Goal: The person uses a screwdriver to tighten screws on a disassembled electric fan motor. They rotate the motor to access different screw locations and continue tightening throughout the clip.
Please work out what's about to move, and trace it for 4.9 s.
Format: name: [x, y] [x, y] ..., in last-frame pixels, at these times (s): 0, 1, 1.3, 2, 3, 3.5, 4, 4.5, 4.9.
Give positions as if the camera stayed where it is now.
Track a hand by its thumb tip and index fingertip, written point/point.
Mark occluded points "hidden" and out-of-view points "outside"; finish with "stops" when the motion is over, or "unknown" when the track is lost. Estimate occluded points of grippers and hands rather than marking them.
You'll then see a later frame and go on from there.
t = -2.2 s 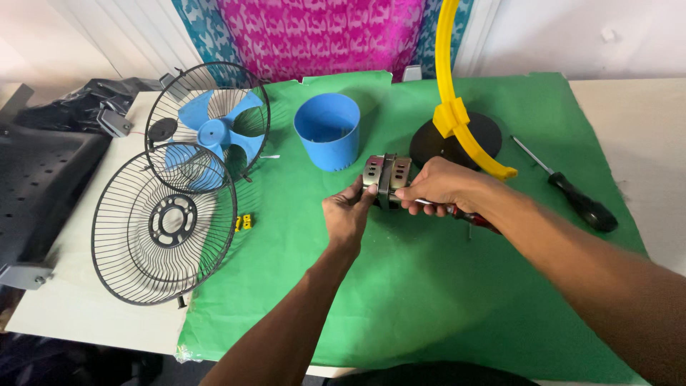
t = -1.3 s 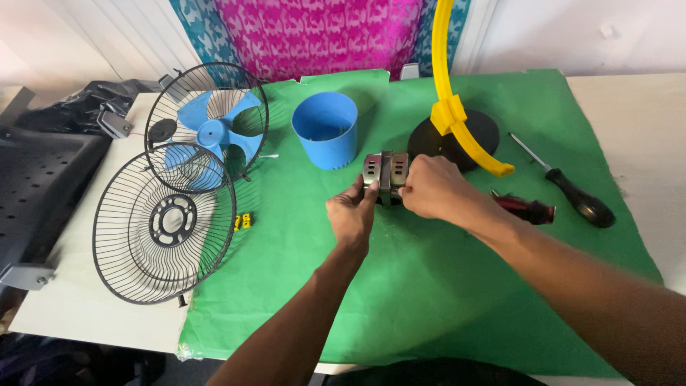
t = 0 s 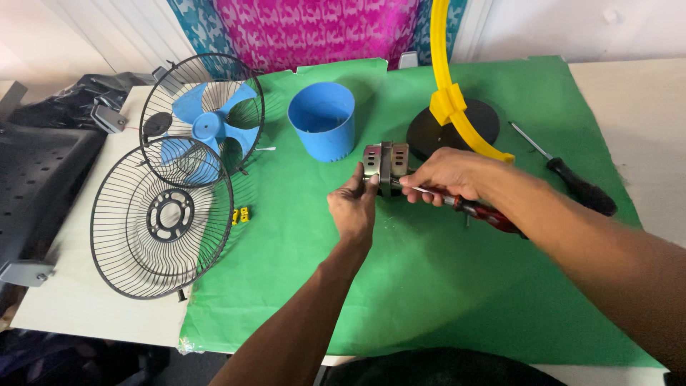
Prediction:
red-handled screwdriver: [467, 207] [471, 209] [497, 203] [470, 205] [468, 207] [470, 208] [489, 188] [471, 211] [485, 192]

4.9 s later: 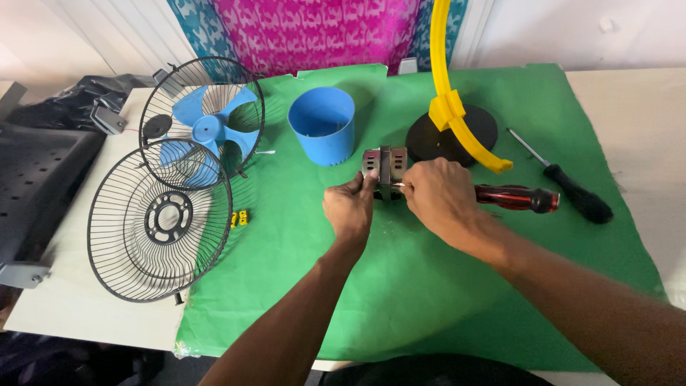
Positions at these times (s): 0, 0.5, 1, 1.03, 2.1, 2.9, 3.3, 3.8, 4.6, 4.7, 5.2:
red-handled screwdriver: [482, 194] [472, 207] [462, 219] [458, 216] [482, 223] [483, 209] [483, 208] [460, 200] [481, 199] [478, 194] [475, 192]
left hand: [375, 172]/[360, 172] [371, 186]/[360, 169] [375, 178]/[357, 169] [372, 178]/[359, 173] [370, 188]/[356, 179] [377, 178]/[365, 159] [377, 179]/[364, 159] [378, 177]/[364, 161] [377, 176]/[362, 162] stops
right hand: [400, 189]/[411, 194] [399, 191]/[413, 196] [401, 170]/[405, 183] [401, 171]/[405, 184] [433, 198]/[424, 199] [430, 193]/[422, 200] [431, 190]/[424, 198] [404, 186]/[406, 204] [420, 188]/[420, 202] [422, 186]/[420, 195] [422, 192]/[419, 186]

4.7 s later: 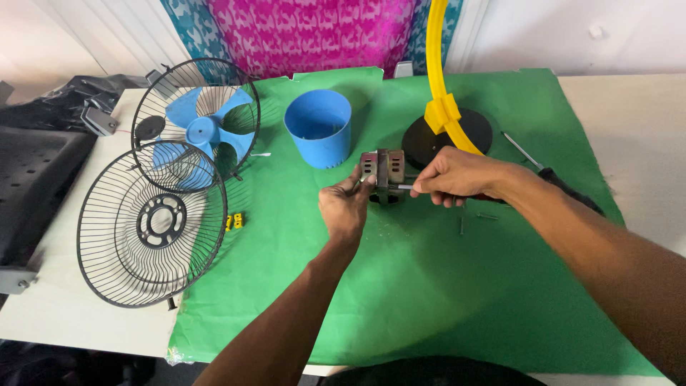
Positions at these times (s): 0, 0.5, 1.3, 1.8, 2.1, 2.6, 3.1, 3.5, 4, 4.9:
red-handled screwdriver: [474, 196] [470, 194] [460, 202] [476, 192] [463, 205] [494, 197] [464, 204] [463, 205] [528, 216] [498, 202]
right hand: [417, 188]/[416, 197] [418, 194]/[415, 188] [402, 191]/[409, 199] [405, 188]/[415, 192] [404, 187]/[411, 201] [404, 193]/[409, 186] [408, 194]/[413, 203] [405, 192]/[413, 200] [402, 195]/[408, 192] [399, 192]/[409, 190]

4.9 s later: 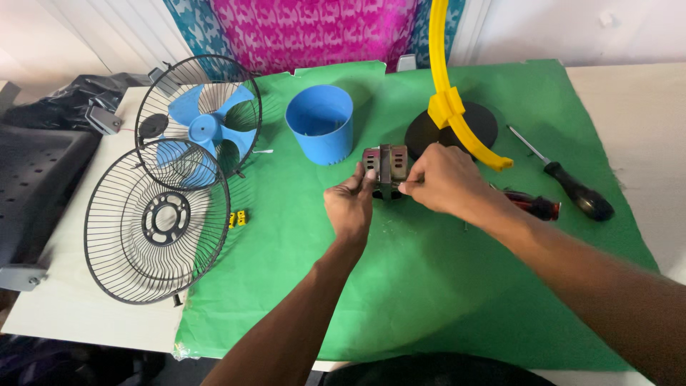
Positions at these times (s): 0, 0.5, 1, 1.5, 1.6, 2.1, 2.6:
red-handled screwdriver: [504, 199] [466, 200] [523, 199] [466, 208] [466, 208] [499, 199] [429, 171]
left hand: [372, 173]/[360, 165] [373, 180]/[361, 164] [375, 173]/[361, 164] [374, 182]/[360, 164] [373, 181]/[361, 168] [375, 176]/[371, 186] [375, 177]/[372, 190]
right hand: [403, 190]/[414, 188] [408, 189]/[417, 198] [409, 191]/[413, 188] [402, 189]/[411, 204] [403, 190]/[411, 202] [406, 194]/[413, 188] [430, 183]/[441, 176]

